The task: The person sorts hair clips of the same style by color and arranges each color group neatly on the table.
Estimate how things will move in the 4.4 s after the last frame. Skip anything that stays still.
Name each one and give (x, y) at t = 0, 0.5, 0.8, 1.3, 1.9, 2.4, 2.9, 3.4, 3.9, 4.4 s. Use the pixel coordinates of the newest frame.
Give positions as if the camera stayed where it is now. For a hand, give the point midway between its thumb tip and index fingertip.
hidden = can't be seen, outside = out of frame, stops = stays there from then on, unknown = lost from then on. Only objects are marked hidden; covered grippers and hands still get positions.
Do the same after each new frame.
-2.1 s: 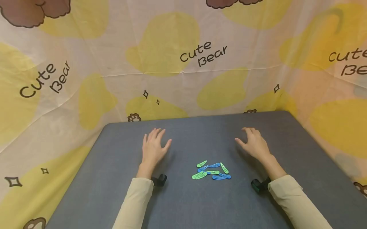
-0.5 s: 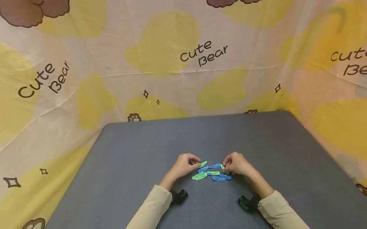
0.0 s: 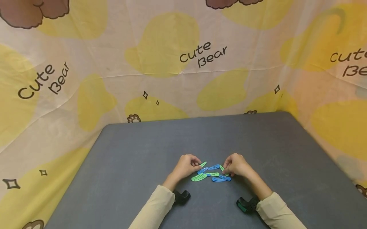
green hair clip: (202, 165) (202, 164) (202, 163) (198, 157) (193, 149) (191, 145) stops
left hand: (199, 167) (200, 166) (199, 165) (195, 158) (190, 149) (189, 146) stops

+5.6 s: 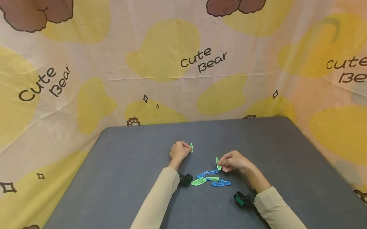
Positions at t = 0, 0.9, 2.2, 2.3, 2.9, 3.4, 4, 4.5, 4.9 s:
green hair clip: (218, 163) (211, 155) (200, 148) (199, 148) stops
right hand: (216, 165) (209, 157) (199, 149) stops

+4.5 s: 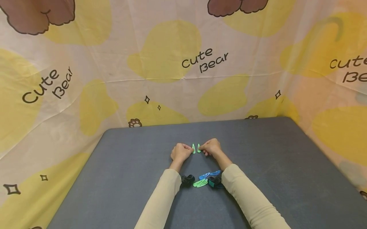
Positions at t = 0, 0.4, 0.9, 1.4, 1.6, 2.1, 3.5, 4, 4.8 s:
green hair clip: (214, 180) (214, 180) (214, 180) (214, 180) (214, 180) (214, 180) (215, 180) (215, 179) (214, 171)
right hand: (199, 150) (198, 150) (201, 156) (205, 163) (207, 166) (210, 174) (215, 181) (216, 180) (214, 173)

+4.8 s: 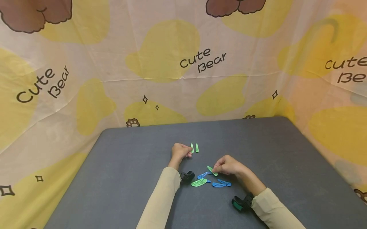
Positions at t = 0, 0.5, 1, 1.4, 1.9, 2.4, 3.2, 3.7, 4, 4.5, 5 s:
green hair clip: (212, 170) (209, 164) (206, 157) (205, 154) (204, 150) stops
right hand: (212, 173) (208, 166) (206, 159) (204, 156) (204, 153) (203, 151) (203, 150) (203, 149) (203, 149) (203, 150) (201, 157)

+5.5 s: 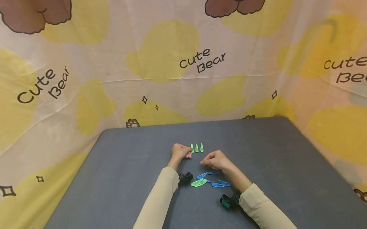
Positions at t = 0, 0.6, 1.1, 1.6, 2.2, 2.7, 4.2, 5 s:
green hair clip: (201, 183) (201, 183) (201, 183) (201, 183) (201, 183) (204, 184) (208, 177) (209, 168)
right hand: (200, 164) (200, 173) (202, 181) (202, 183) (203, 183) (205, 183) (207, 178) (209, 170)

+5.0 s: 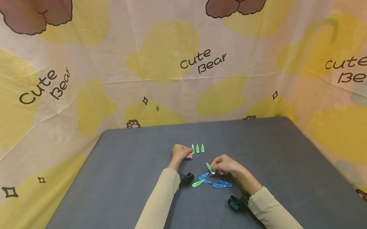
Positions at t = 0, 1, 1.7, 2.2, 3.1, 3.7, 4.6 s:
green hair clip: (210, 169) (211, 158) (211, 150) (210, 148) stops
right hand: (210, 171) (210, 160) (213, 152) (212, 150) (209, 149) stops

